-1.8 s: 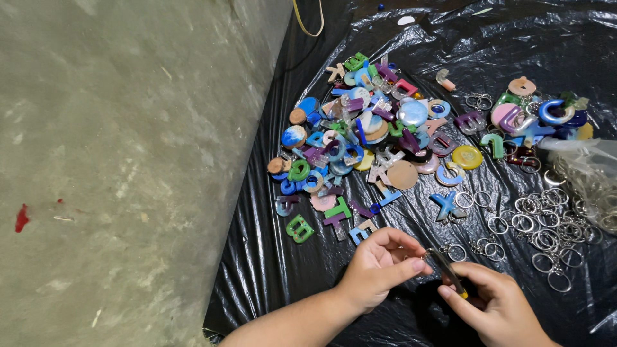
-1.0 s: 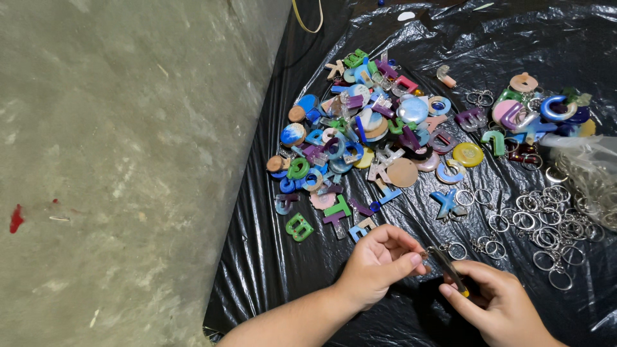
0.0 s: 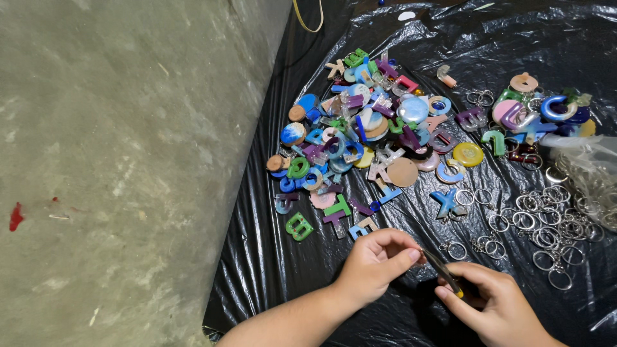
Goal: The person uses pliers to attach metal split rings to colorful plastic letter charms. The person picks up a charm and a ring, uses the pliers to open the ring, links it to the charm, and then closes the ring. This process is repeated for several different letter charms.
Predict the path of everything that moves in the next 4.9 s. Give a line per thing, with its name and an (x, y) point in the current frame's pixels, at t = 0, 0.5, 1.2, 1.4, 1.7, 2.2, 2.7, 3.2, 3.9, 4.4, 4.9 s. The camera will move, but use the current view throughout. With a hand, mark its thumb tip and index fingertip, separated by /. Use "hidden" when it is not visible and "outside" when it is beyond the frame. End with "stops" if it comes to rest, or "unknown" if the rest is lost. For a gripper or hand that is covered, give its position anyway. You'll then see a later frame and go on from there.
left hand: (417, 254)/(418, 251) (414, 249)/(415, 246) (413, 255)/(406, 237) (410, 252)/(404, 237) (411, 249)/(403, 239) (410, 246)/(411, 239) (411, 246)/(410, 238) (414, 254)/(407, 241) (422, 259)/(416, 248) (415, 250)/(412, 244) (418, 253)/(414, 250)
right hand: (439, 294)/(435, 281) (438, 292)/(435, 278) (448, 286)/(449, 270) (452, 286)/(451, 270) (454, 283)/(455, 266) (451, 284)/(451, 269) (455, 284)/(455, 267) (457, 284)/(458, 267) (447, 284)/(447, 269) stops

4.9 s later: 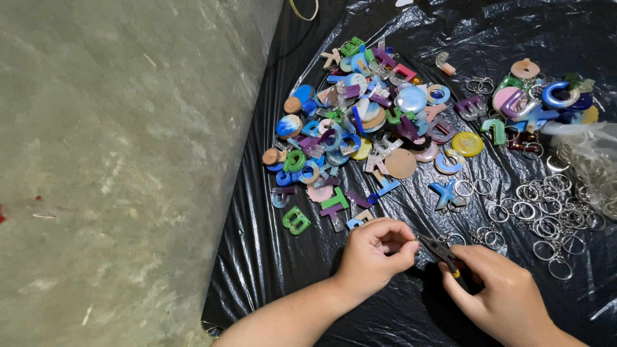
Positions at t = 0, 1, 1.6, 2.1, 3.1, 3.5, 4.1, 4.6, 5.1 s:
needle-nose pliers with yellow and black handles: (443, 253) (446, 253) (460, 244) (452, 249) (449, 249) (448, 251) stops
left hand: (416, 245)/(413, 242) (421, 249)/(418, 244) (420, 243)/(418, 236) (414, 238)/(415, 223) (417, 245)/(398, 231) (416, 245)/(393, 237) (416, 248)/(402, 243) (414, 245)/(418, 236) (413, 244)/(417, 243)

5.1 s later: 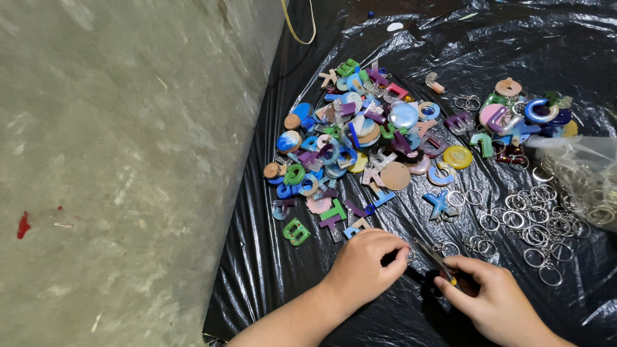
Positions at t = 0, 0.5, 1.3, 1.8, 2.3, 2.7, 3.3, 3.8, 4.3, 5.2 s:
needle-nose pliers with yellow and black handles: (438, 261) (435, 260) (434, 266) (432, 269) (434, 269) (427, 278) (425, 281) (424, 282) (434, 282) (439, 276)
left hand: (406, 251)/(410, 251) (411, 247)/(413, 242) (410, 254)/(412, 253) (411, 254)/(420, 254) (406, 254)/(410, 260) (405, 258)/(400, 281) (406, 262)/(393, 284) (403, 262)/(389, 282) (408, 262)/(406, 280) (408, 261)/(404, 264)
right hand: (439, 284)/(436, 273) (436, 285)/(434, 272) (436, 289)/(435, 274) (433, 293)/(433, 282) (431, 294)/(425, 289) (425, 302)/(424, 285) (422, 303)/(419, 285) (420, 302)/(420, 288) (426, 301)/(425, 300) (442, 289)/(447, 274)

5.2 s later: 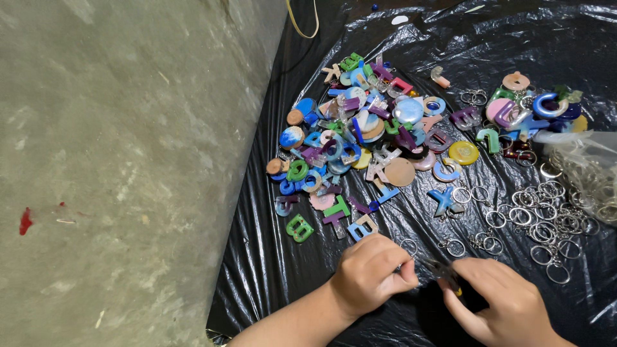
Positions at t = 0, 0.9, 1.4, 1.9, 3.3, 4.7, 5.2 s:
needle-nose pliers with yellow and black handles: (443, 272) (444, 273) (444, 273) (455, 248) (453, 246) (438, 259) (441, 259)
left hand: (411, 256)/(407, 260) (414, 259)/(413, 261) (414, 259)/(414, 257) (400, 264)/(392, 256) (391, 248)/(386, 248) (405, 237)/(408, 240) (408, 245)/(415, 241)
right hand: (445, 285)/(451, 270) (450, 281)/(458, 273) (446, 287)/(451, 273) (458, 269)/(461, 251) (456, 266)/(458, 252) (445, 282)/(443, 265) (449, 279)/(448, 263)

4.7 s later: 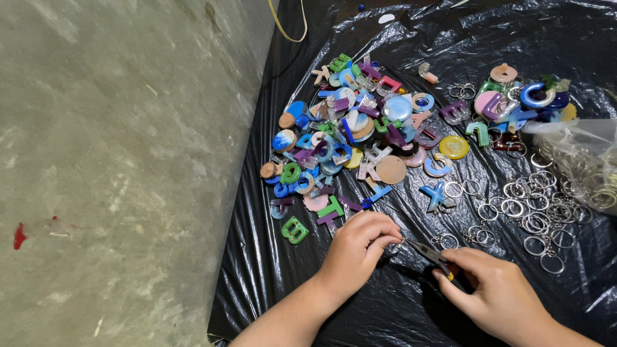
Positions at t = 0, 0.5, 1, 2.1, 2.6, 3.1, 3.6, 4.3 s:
left hand: (394, 235)/(398, 238) (398, 242)/(404, 238) (394, 240)/(405, 240) (394, 247)/(402, 248) (391, 249)/(399, 245) (391, 249)/(392, 243) (396, 247)/(393, 249) (395, 255)/(392, 253)

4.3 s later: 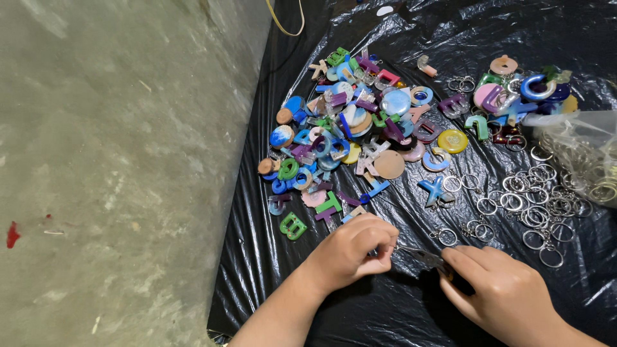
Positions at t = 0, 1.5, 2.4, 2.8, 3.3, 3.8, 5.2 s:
needle-nose pliers with yellow and black handles: (433, 260) (427, 262) (430, 256) (430, 255) (437, 243) (435, 236) (439, 240)
metal key ring with short chain: (395, 249) (392, 254) (401, 244) (400, 245) (400, 242) stops
blue letter I charm: (375, 185) (375, 185) (375, 185) (375, 185) (375, 185) (392, 219) (394, 226)
left hand: (393, 250)/(390, 248) (387, 253)/(386, 241) (400, 239)/(402, 238) (398, 240)/(400, 239) (352, 205)/(368, 193) (375, 223)/(394, 210) (399, 232)/(404, 215)
right hand: (442, 272)/(445, 261) (430, 283)/(426, 272) (430, 280)/(427, 267) (430, 279)/(432, 261) (443, 266)/(446, 246) (442, 260)/(446, 240) (450, 254)/(453, 242)

